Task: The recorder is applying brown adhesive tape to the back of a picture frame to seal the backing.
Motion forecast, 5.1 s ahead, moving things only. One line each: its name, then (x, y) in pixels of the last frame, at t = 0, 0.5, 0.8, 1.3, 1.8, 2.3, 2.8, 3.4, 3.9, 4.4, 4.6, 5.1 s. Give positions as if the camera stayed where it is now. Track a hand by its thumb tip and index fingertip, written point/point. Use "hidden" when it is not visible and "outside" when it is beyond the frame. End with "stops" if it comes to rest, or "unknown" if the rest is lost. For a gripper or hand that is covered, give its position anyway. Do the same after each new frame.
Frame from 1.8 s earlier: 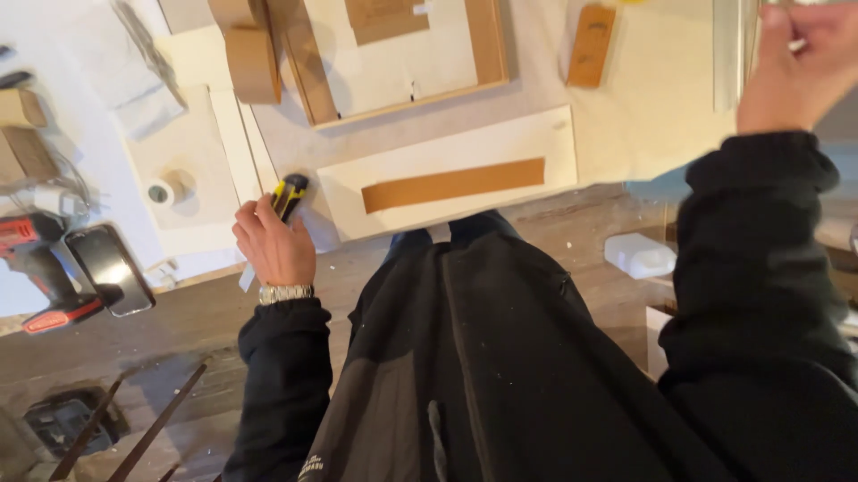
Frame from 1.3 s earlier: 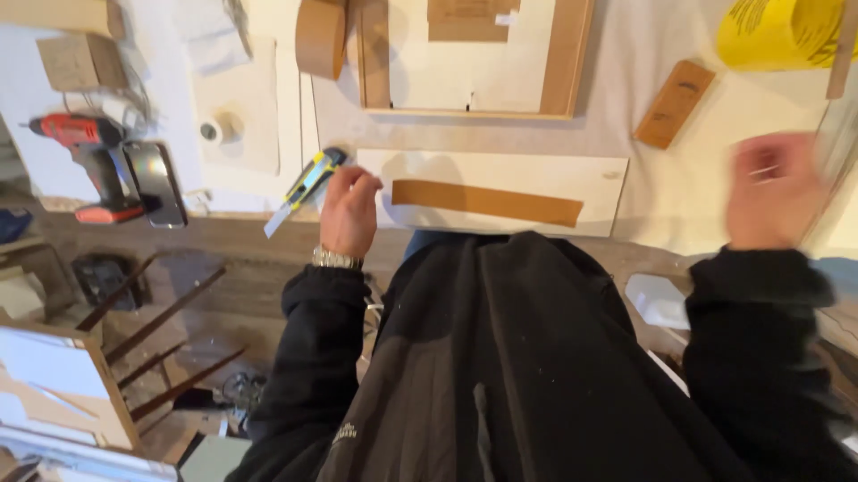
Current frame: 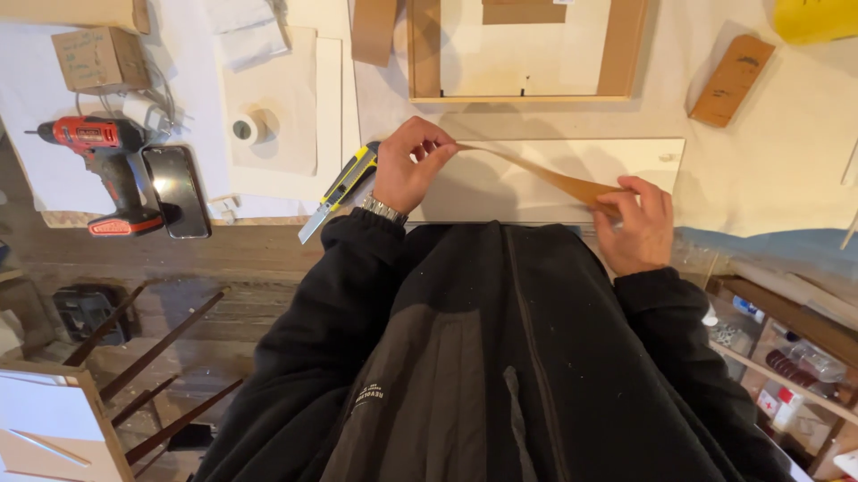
strip of brown tape: (539, 171) (536, 88) (531, 70) (532, 70) (529, 70) (527, 68) (530, 66) (537, 62) (538, 53) (535, 55) (541, 54) (559, 48)
left hand: (451, 147)/(447, 146) (419, 90)/(407, 78) (420, 87)/(405, 73) (418, 79)/(397, 69) (419, 79)/(398, 71) (419, 77)/(407, 70) (423, 88)/(415, 70) (484, 141)/(481, 73) (482, 148)/(427, 85) (548, 165)/(530, 89) (547, 160)/(529, 94) (546, 163)/(532, 99)
right hand: (596, 215)/(605, 199) (646, 98)/(651, 93) (645, 68)/(650, 73) (646, 69)/(652, 74) (648, 71)/(651, 72) (639, 72)/(651, 71) (643, 69)/(650, 68) (648, 72)/(657, 69) (649, 71)/(657, 64) (635, 71)/(644, 67) (629, 73)/(639, 71) (633, 79)/(647, 72)

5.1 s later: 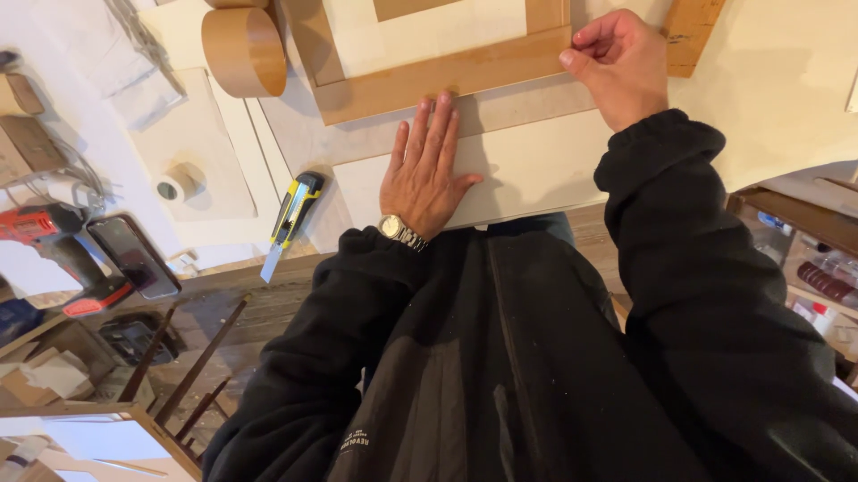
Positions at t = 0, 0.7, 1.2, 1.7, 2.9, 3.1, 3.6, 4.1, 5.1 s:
strip of brown tape: (445, 76) (433, 74) (425, 76) (420, 86) (429, 82) (439, 70) (425, 83) (413, 92) (457, 86)
left hand: (483, 177)/(450, 112) (573, 187)/(558, 158) (527, 166)/(498, 185) (535, 154)/(520, 105) (379, 173)/(333, 128) (308, 146)/(292, 142) (311, 91)/(319, 102) (324, 115)/(327, 119) (320, 104)/(323, 120)
right hand: (567, 53)/(582, 40) (545, 54)/(584, 28) (540, 43)/(586, 16) (532, 39)/(575, 13) (539, 38)/(576, 18) (524, 62)/(565, 35) (408, 117)/(440, 102) (391, 128)/(422, 114) (581, 50)/(602, 54)

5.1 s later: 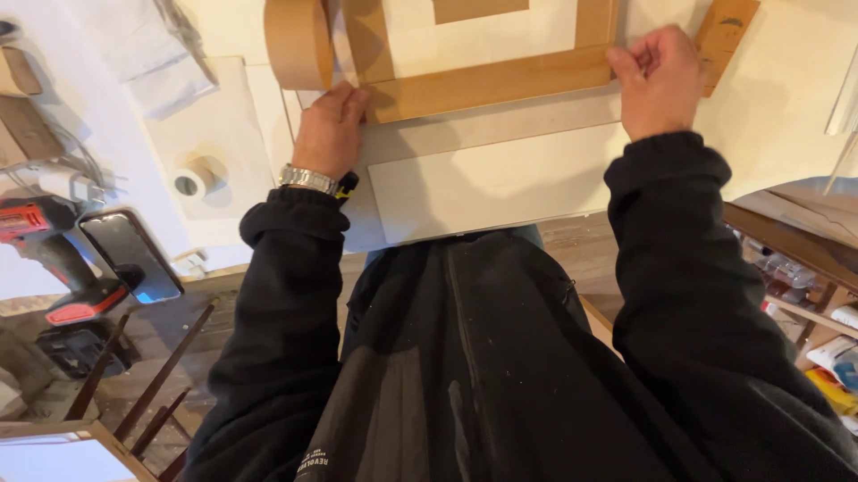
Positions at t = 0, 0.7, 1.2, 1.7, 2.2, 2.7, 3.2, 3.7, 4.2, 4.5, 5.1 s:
strip of brown tape: (491, 83) (503, 69) stops
grey cloth: hidden hidden hidden hidden (526, 219) (611, 124) (449, 130) (492, 118) (483, 134) (452, 125) (568, 82)
left hand: (361, 90)/(358, 107) (368, 79)/(373, 97) (362, 117)/(369, 122) (410, 157)/(409, 160) (527, 211)/(502, 185) (373, 104)/(371, 113) (370, 95)/(374, 107) (364, 89)/(369, 104) stops
right hand: (616, 55)/(637, 60) (613, 70)/(645, 68) outside unknown

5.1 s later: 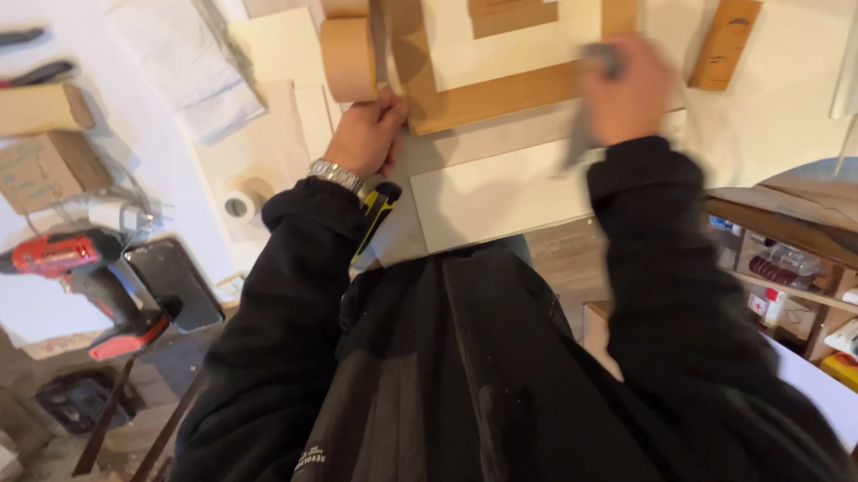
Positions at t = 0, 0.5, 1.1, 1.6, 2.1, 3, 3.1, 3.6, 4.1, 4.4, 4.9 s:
grey cloth: (590, 96) (586, 104) (445, 158) (467, 139) (556, 129) (688, 115) (726, 114) (733, 106) (740, 98) stops
wooden block with grey felt pad: (724, 44) (724, 44) (724, 44) (724, 44) (724, 44) (724, 44) (724, 44) (723, 21) (550, 72) (542, 87) (526, 84)
left hand: (404, 105)/(404, 126) (403, 109)/(408, 122) (403, 110)/(408, 125) (402, 110)/(413, 123) (413, 113)/(406, 121) (415, 103)/(410, 113) (413, 105)/(409, 114) (407, 107)/(408, 113) (422, 118)/(409, 124) (421, 122)/(405, 125) (424, 133)/(400, 106)
right hand: (572, 74)/(579, 58) (563, 78)/(571, 65) (426, 131)/(434, 115) (458, 140)/(453, 118) (433, 154)/(429, 145) (679, 111)/(710, 63) (708, 118)/(758, 58) (711, 36)/(759, 7) (554, 75)/(554, 53) (553, 111)/(551, 92) (532, 109)/(526, 72)

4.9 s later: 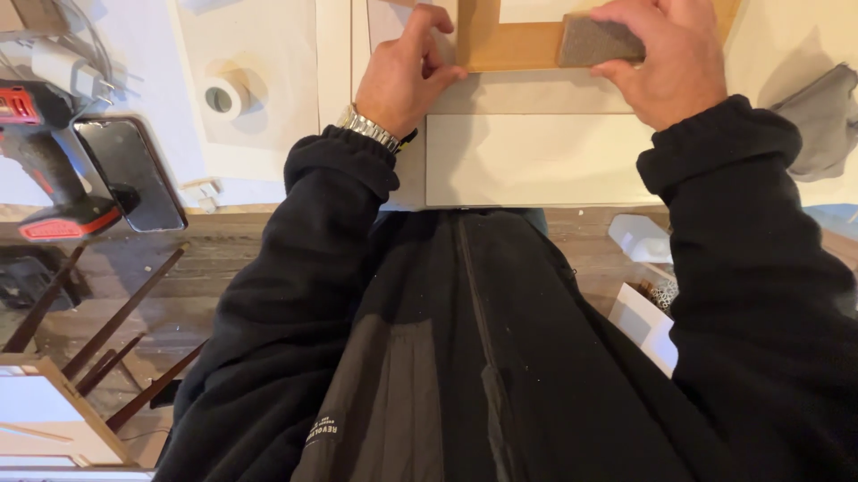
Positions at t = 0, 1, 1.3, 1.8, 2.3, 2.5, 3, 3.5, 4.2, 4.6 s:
wooden block with grey felt pad: (601, 40) (511, 44) (607, 41) (681, 41) (638, 37) (567, 31) (515, 25) (506, 23) stops
left hand: (461, 71)/(442, 28) (459, 71)/(459, 13) (465, 68)/(455, 12) (447, 64)/(412, 41) (448, 67)/(415, 41) (456, 64)/(423, 35) (473, 59)/(442, 31) (473, 58)/(441, 30) (471, 61)/outside (471, 62)/outside
right hand: (596, 73)/(607, 23) (521, 71)/(518, 26) (605, 70)/(610, 29) (671, 73)/(687, 34) (635, 70)/(640, 25) (574, 64)/(568, 20) (536, 53)/(518, 10) (528, 49)/(508, 6) stops

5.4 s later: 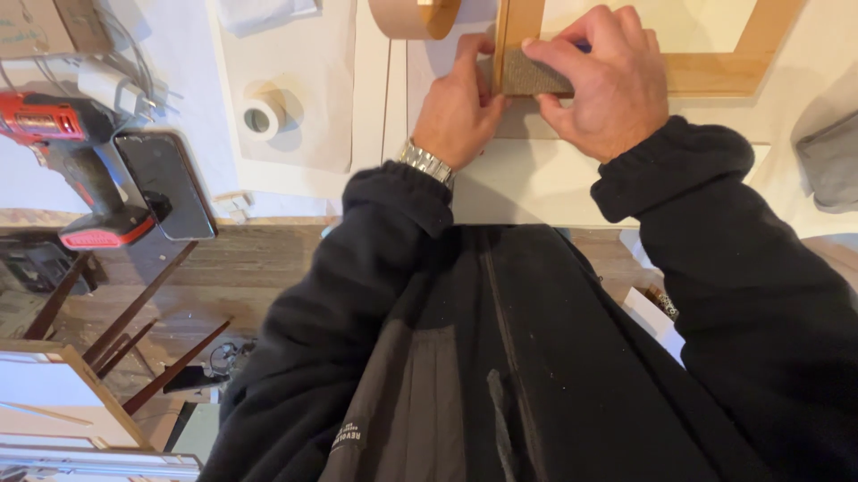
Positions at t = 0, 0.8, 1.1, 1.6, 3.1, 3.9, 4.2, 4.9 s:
wooden block with grey felt pad: (539, 72) (541, 68) (540, 77) (539, 72) (534, 68) (746, 87) (600, 75) (550, 91)
left hand: (507, 97)/(490, 43) (495, 92)/(476, 66) (497, 43)/(487, 51) (494, 52)/(484, 58) (490, 79)/(481, 88) (492, 101)/(483, 105) (501, 98)/(486, 98) (502, 109)/(504, 70)
right hand: (555, 92)/(538, 56) (556, 93)/(537, 57) (558, 95)/(539, 58) (557, 94)/(542, 60) (541, 100)/(541, 54) (703, 96)/(757, 49) (626, 93)/(629, 59) (569, 110)/(553, 89)

